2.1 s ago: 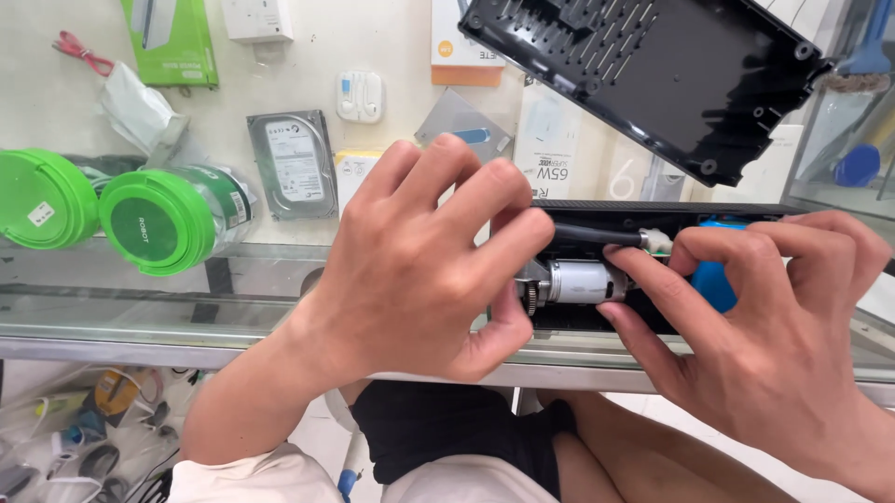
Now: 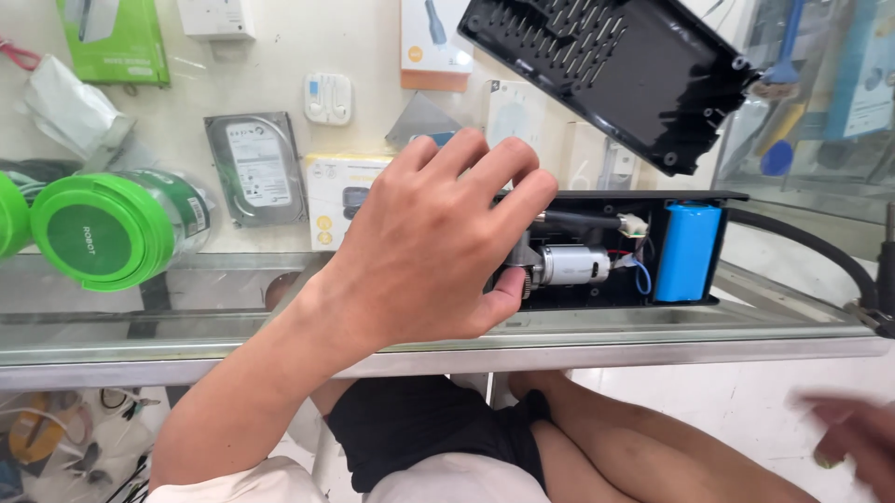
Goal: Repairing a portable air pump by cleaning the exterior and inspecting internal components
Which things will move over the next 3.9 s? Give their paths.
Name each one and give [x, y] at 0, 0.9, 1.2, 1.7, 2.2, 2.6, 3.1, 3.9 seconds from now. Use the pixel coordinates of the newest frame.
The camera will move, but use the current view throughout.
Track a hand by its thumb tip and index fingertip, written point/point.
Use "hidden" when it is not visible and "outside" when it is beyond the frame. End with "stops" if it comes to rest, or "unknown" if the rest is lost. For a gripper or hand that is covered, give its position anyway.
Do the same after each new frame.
left hand: [509, 255]/[518, 198] [524, 250]/[527, 200] [504, 250]/[525, 204] [501, 256]/[513, 205] [511, 261]/[520, 192] [503, 233]/[543, 184] [613, 268]/[604, 219] [743, 295]/[789, 200]
right hand: [820, 416]/[795, 411] [761, 269]/[778, 235] [756, 287]/[764, 260] [751, 314]/[750, 277] [747, 304]/[745, 271] [745, 284]/[757, 262] [738, 282]/[746, 261] [779, 281]/[773, 267]

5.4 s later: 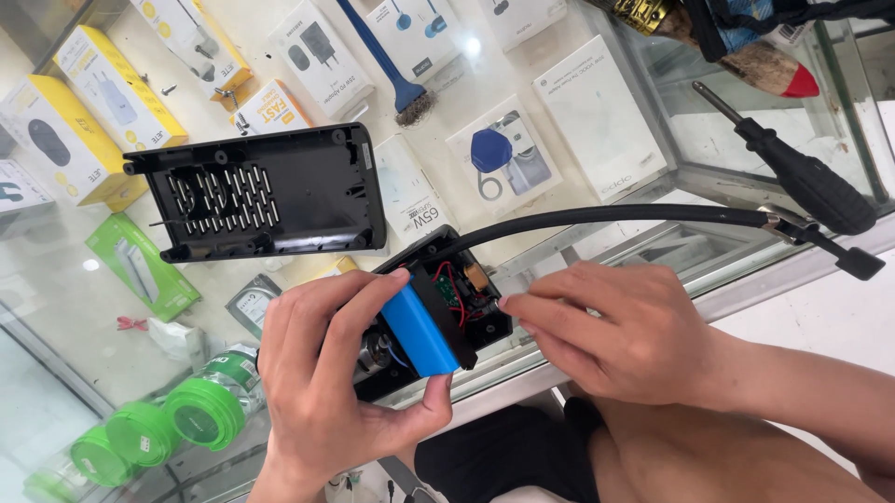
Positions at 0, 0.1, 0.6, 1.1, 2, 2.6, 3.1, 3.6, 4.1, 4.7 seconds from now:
blue battery pack in black holder: [424, 326] [422, 325] [422, 328] [426, 329] [396, 338] [390, 288] [399, 278] [399, 244] [380, 212] [363, 212]
black vented pump cover: [259, 193] [259, 193] [259, 193] [259, 193] [259, 193] [259, 193] [259, 193] [253, 209] [280, 218] [272, 238]
left hand: [439, 357]/[399, 282] [437, 354]/[398, 281] [443, 358]/[399, 284] [443, 356]/[401, 284] [395, 386]/[384, 274] [356, 333]/[380, 254] [329, 320]/[344, 251] [235, 303]/[162, 166] [252, 286]/[207, 212] [281, 288]/[229, 204]
right hand: [533, 315]/[512, 306] [536, 317]/[507, 307] [536, 314]/[514, 302] [533, 314]/[511, 299] [525, 312]/[511, 292] [524, 314]/[510, 303] [387, 309]/[352, 265] [389, 261]/[372, 236] [382, 237]/[355, 181] [362, 223]/[348, 175]

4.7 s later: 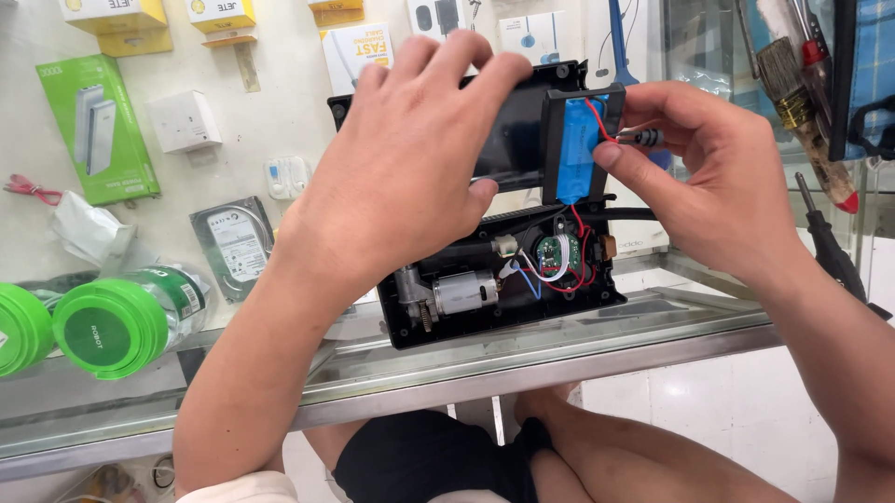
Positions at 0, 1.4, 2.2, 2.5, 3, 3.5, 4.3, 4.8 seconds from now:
left hand: [471, 181]/[514, 76] [484, 167]/[506, 107] [483, 162]/[502, 110] [495, 167]/[509, 91] [510, 155]/[524, 64] [593, 240]/[592, 226] [547, 327]/[576, 222] [544, 330]/[575, 225]
right hand: [601, 150]/[605, 107] [565, 265]/[523, 271] [610, 267]/[599, 257] [613, 267]/[596, 254] [688, 238]/[660, 238] [626, 268]/[628, 245] [630, 258]/[640, 243] [654, 245]/[655, 251]

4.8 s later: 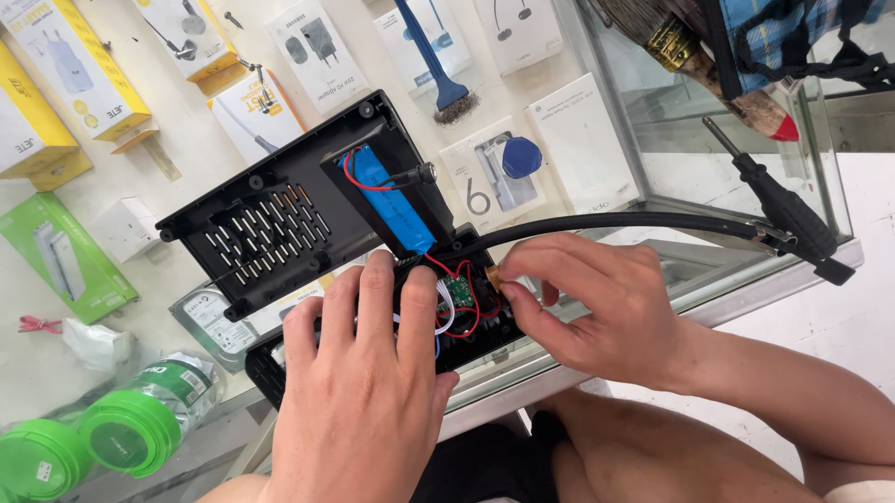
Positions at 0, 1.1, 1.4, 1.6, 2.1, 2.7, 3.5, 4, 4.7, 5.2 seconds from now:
small amber plastic piece: [494, 277] [527, 266] [524, 273] [522, 275] [523, 264] stops
left hand: [444, 378]/[419, 276] [472, 384]/[453, 254] [451, 361]/[437, 247] [446, 362]/[431, 244] [374, 324]/[393, 251] [255, 237]/[267, 179] [263, 251]/[265, 153] [283, 219]/[251, 188] [254, 232]/[229, 196] [245, 230]/[230, 196]
right hand: [513, 272]/[512, 281] [531, 275]/[526, 259] [546, 269]/[520, 270] [525, 283]/[509, 272] [524, 272]/[512, 272] [495, 293]/[490, 270] [489, 296]/[487, 268] [478, 305]/[433, 314] [509, 334]/[541, 319] [484, 349]/[519, 318]

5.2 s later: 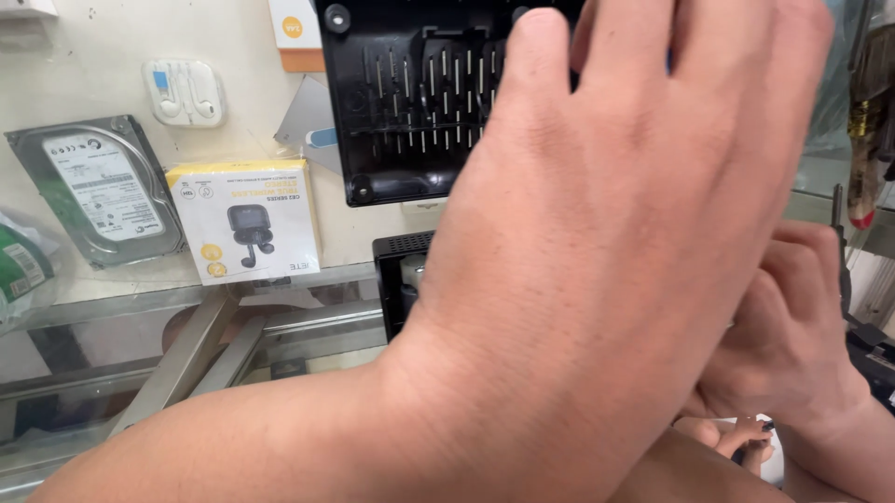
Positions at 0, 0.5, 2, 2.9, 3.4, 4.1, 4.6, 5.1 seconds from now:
metal tweezers: hidden hidden hidden outside outside [786, 298] [685, 269] [679, 258]
flat white blade tool: hidden hidden hidden outside [869, 55] stops
left hand: [635, 85]/[677, 19] [642, 96]/[688, 44] [304, 29]/[235, 41] [397, 38]/[354, 75] [399, 49]/[359, 77] [408, 73]/[373, 102] [418, 72]/[387, 117] [410, 80]/[381, 118]
right hand: [686, 338]/[713, 315] [688, 292]/[666, 288] outside outside outside outside/[784, 292] [748, 307]/[706, 262] [706, 264]/[722, 250]

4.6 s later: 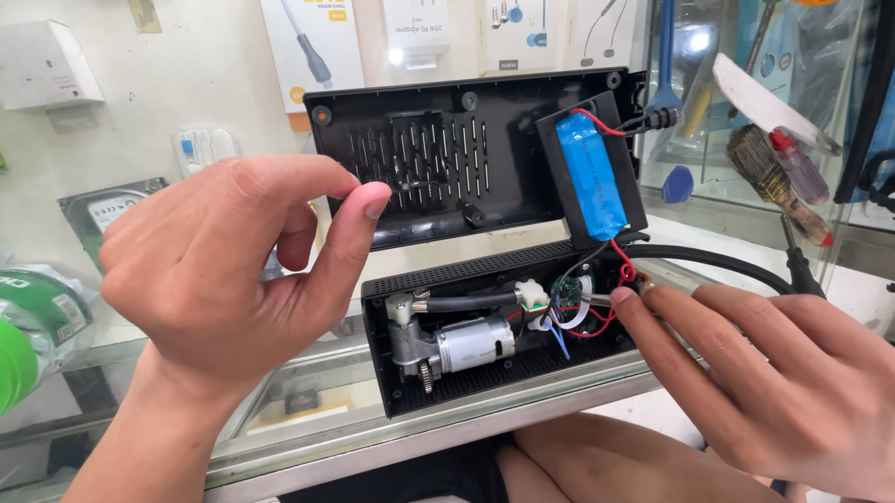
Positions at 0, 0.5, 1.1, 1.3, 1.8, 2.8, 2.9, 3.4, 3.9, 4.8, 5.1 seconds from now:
metal tweezers: [608, 300] [608, 290] [615, 321] [605, 313] [608, 307] [607, 311] [606, 309] [608, 308] [611, 309] [603, 314] [604, 314]
left hand: [356, 169]/[341, 198] [351, 175]/[336, 200] [353, 183]/[338, 207] [353, 181]/[339, 204] [368, 204]/[338, 249] [356, 231]/[336, 253] [359, 236]/[332, 254] [363, 235]/[335, 253] [340, 230]/[317, 251] [339, 232]/[321, 237] [338, 235]/[321, 238]
right hand: [660, 331]/[625, 293] [628, 295]/[643, 282] [665, 371]/[633, 314] [634, 335]/[629, 308] [642, 338]/[627, 300] [648, 336]/[624, 307] [650, 336]/[620, 306] [652, 332]/[623, 304] [648, 325]/[630, 309] [614, 333]/[622, 319] [620, 328]/[627, 314]

